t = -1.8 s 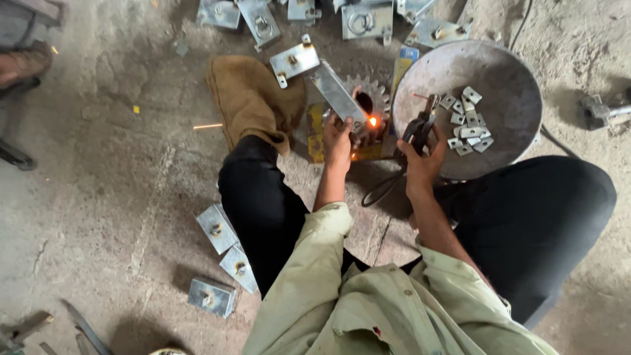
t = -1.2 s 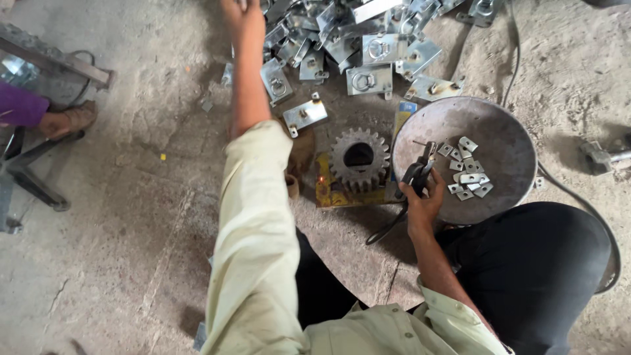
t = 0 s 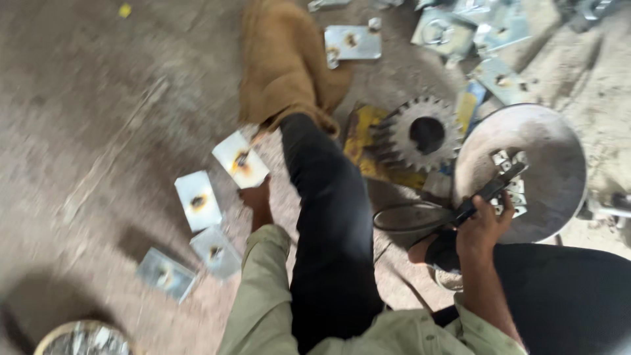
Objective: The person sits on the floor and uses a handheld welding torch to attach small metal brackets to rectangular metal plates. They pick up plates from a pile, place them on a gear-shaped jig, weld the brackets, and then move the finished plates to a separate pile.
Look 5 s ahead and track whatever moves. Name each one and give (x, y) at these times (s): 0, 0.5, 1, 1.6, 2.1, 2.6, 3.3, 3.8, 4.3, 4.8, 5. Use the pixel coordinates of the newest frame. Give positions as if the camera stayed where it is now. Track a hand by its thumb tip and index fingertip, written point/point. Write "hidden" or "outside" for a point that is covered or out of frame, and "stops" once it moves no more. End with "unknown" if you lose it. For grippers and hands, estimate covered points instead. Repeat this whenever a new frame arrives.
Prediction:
black welding electrode holder: (490, 191) (488, 187) (482, 237) (506, 222) (543, 232) (568, 234) outside outside outside hidden hidden
rectangular metal box plate: (241, 159) (231, 159) (208, 125) (368, 93) (423, 122) (410, 134) (399, 137) stops
left hand: (273, 167)/(232, 186) (259, 160)/(244, 184) (218, 175)/(208, 174) (359, 131)/(361, 142) (425, 165)/(408, 124) (396, 161)/(413, 110) (512, 222)/(527, 208) (497, 203)/(502, 200) (486, 231)/(488, 226) (484, 213)/(480, 199) (482, 202)/(478, 190)
right hand: (477, 202)/(503, 192) (476, 200)/(500, 189) (488, 229)/(521, 221) (512, 220)/(543, 215) (541, 237)/(560, 231) (568, 240)/(580, 231) outside outside outside (543, 193)/(522, 194) (559, 173)/(540, 175)

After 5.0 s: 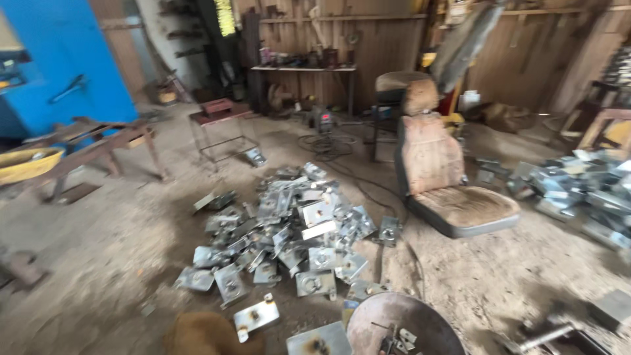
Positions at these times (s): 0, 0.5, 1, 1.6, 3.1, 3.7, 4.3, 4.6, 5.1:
black welding electrode holder: hidden hidden (427, 345) (432, 341) (383, 334) (379, 334) (380, 339) stops
small metal bracket with hole: hidden hidden (361, 341) (359, 337) (360, 316) (360, 316) hidden hidden hidden
left hand: (390, 324)/(387, 316) (393, 353)/(386, 342) (365, 346)/(358, 336) (367, 341)/(362, 331) (358, 320)/(358, 329) (357, 320)/(357, 329) (359, 319)/(355, 325) (360, 322)/(355, 322) (358, 322)/(358, 328)
right hand: (443, 288)/(438, 295) (383, 297)/(384, 302) (420, 319)/(418, 320) (428, 344)/(441, 334) (366, 354)/(386, 335) outside/(385, 335) outside/(387, 331) stops

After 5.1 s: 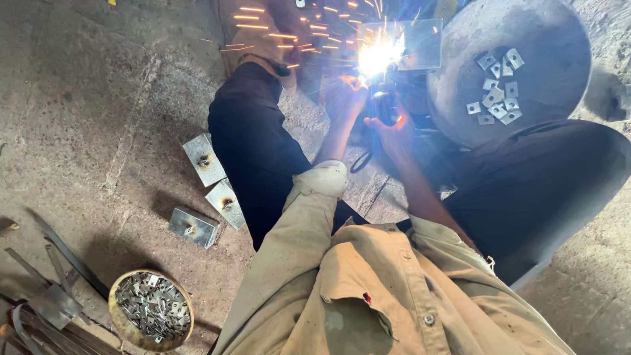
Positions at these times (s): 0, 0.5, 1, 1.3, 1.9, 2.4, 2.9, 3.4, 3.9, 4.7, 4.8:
black welding electrode holder: (385, 104) (387, 100) (389, 95) (458, 86) (475, 91) (483, 90) (420, 87) (409, 92) (415, 90) (418, 98) (418, 98)
rectangular metal box plate: (402, 45) (402, 45) (402, 45) (402, 45) (398, 48) (400, 54) (366, 28) stops
small metal bracket with hole: hidden hidden hidden (364, 78) (366, 89) (409, 95) hidden hidden hidden hidden hidden
left hand: (359, 81)/(357, 87) (361, 82)/(356, 82) (360, 78)/(356, 82) (360, 74)/(359, 83) (340, 20)/(339, 29) (358, 65)/(364, 61) (355, 55)/(355, 51) (365, 65)/(366, 57) (364, 63)/(366, 63) (358, 67)/(358, 66) (358, 67)/(358, 67)
right hand: (366, 120)/(398, 94) (371, 119)/(383, 98) (373, 120)/(386, 93) (455, 93)/(468, 75) (468, 100)/(476, 83) (475, 97)/(489, 81) (396, 109)/(434, 80) (392, 105)/(422, 76) (393, 107)/(421, 77) (393, 109)/(421, 84) (395, 109)/(418, 85)

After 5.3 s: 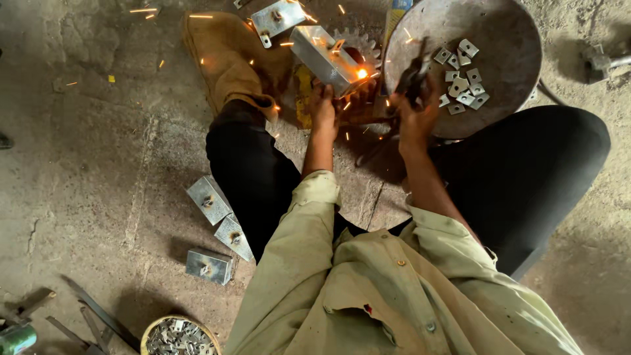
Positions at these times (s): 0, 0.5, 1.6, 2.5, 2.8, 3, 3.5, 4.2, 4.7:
black welding electrode holder: (412, 81) (517, 72) (536, 76) (376, 91) (360, 95) (353, 99) (350, 99) (348, 108) (349, 106)
rectangular metal box plate: (328, 59) (354, 56) stops
small metal bracket with hole: hidden hidden (440, 96) (325, 86) (328, 85) (332, 86) (332, 85) hidden hidden
left hand: (329, 85)/(331, 84) (367, 78)/(361, 84) (440, 97)/(433, 93) (324, 89)/(323, 89) (328, 88)/(326, 96) (327, 87)/(329, 91) (327, 86)/(327, 91) (329, 88)/(329, 94) (332, 90)/(317, 86)
right hand: (394, 98)/(426, 74) (528, 76)/(540, 56) (567, 76)/(539, 63) (368, 112)/(385, 85) (340, 119)/(367, 90) (336, 123)/(363, 92) (337, 124)/(360, 92) (332, 125)/(356, 91) (331, 123)/(352, 92)

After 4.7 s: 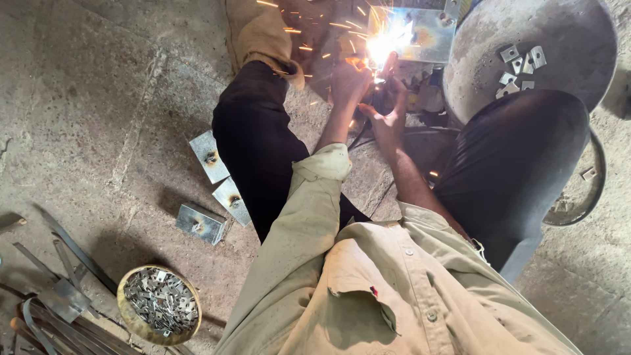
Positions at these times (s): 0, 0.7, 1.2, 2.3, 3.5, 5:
black welding electrode holder: (383, 91) (381, 89) hidden (478, 102) (480, 105) (426, 88)
rectangular metal box plate: (412, 35) (412, 35) hidden (382, 46) (393, 35) (380, 28)
left hand: (364, 68)/(349, 60) (365, 67)/(358, 69) (363, 65)/(356, 65) (332, 45)/(338, 52) (343, 39)/(352, 41) (381, 64)/(379, 54)
right hand: (360, 106)/(389, 77) (360, 108)/(391, 77) (368, 109)/(399, 77) (477, 105)/(494, 90) (480, 111)/(494, 94) (404, 107)/(438, 76)

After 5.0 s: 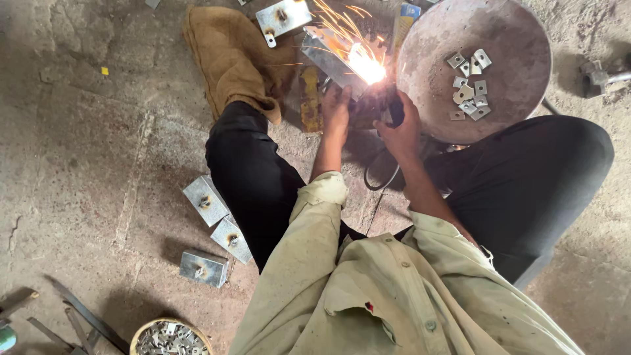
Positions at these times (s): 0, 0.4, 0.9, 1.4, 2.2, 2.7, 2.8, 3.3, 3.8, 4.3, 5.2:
black welding electrode holder: (391, 103) (391, 103) (391, 102) (414, 87) (421, 104) (425, 106) (425, 110) (422, 111) (420, 107) (502, 109) (512, 105)
rectangular metal box plate: (337, 59) (334, 58) (334, 59) (334, 62) (343, 63) (351, 58) (357, 41) hidden hidden hidden hidden
left hand: (348, 89)/(345, 80) (347, 89)/(347, 84) (347, 88)/(349, 84) (346, 87)/(347, 86) (326, 90)/(333, 91) (347, 83)/(348, 71) (349, 70)/(350, 56) outside (364, 142)/(361, 140) (387, 110)/(386, 112) (381, 153)/(375, 156)
right hand: (376, 122)/(400, 90) (377, 123)/(398, 90) (378, 123)/(397, 91) (403, 106)/(428, 82) (420, 102)/(428, 88) (424, 103)/(435, 90) (426, 103)/(436, 90) (419, 109)/(432, 97) (415, 116)/(416, 104) (484, 127)/(501, 92) (496, 124)/(516, 86)

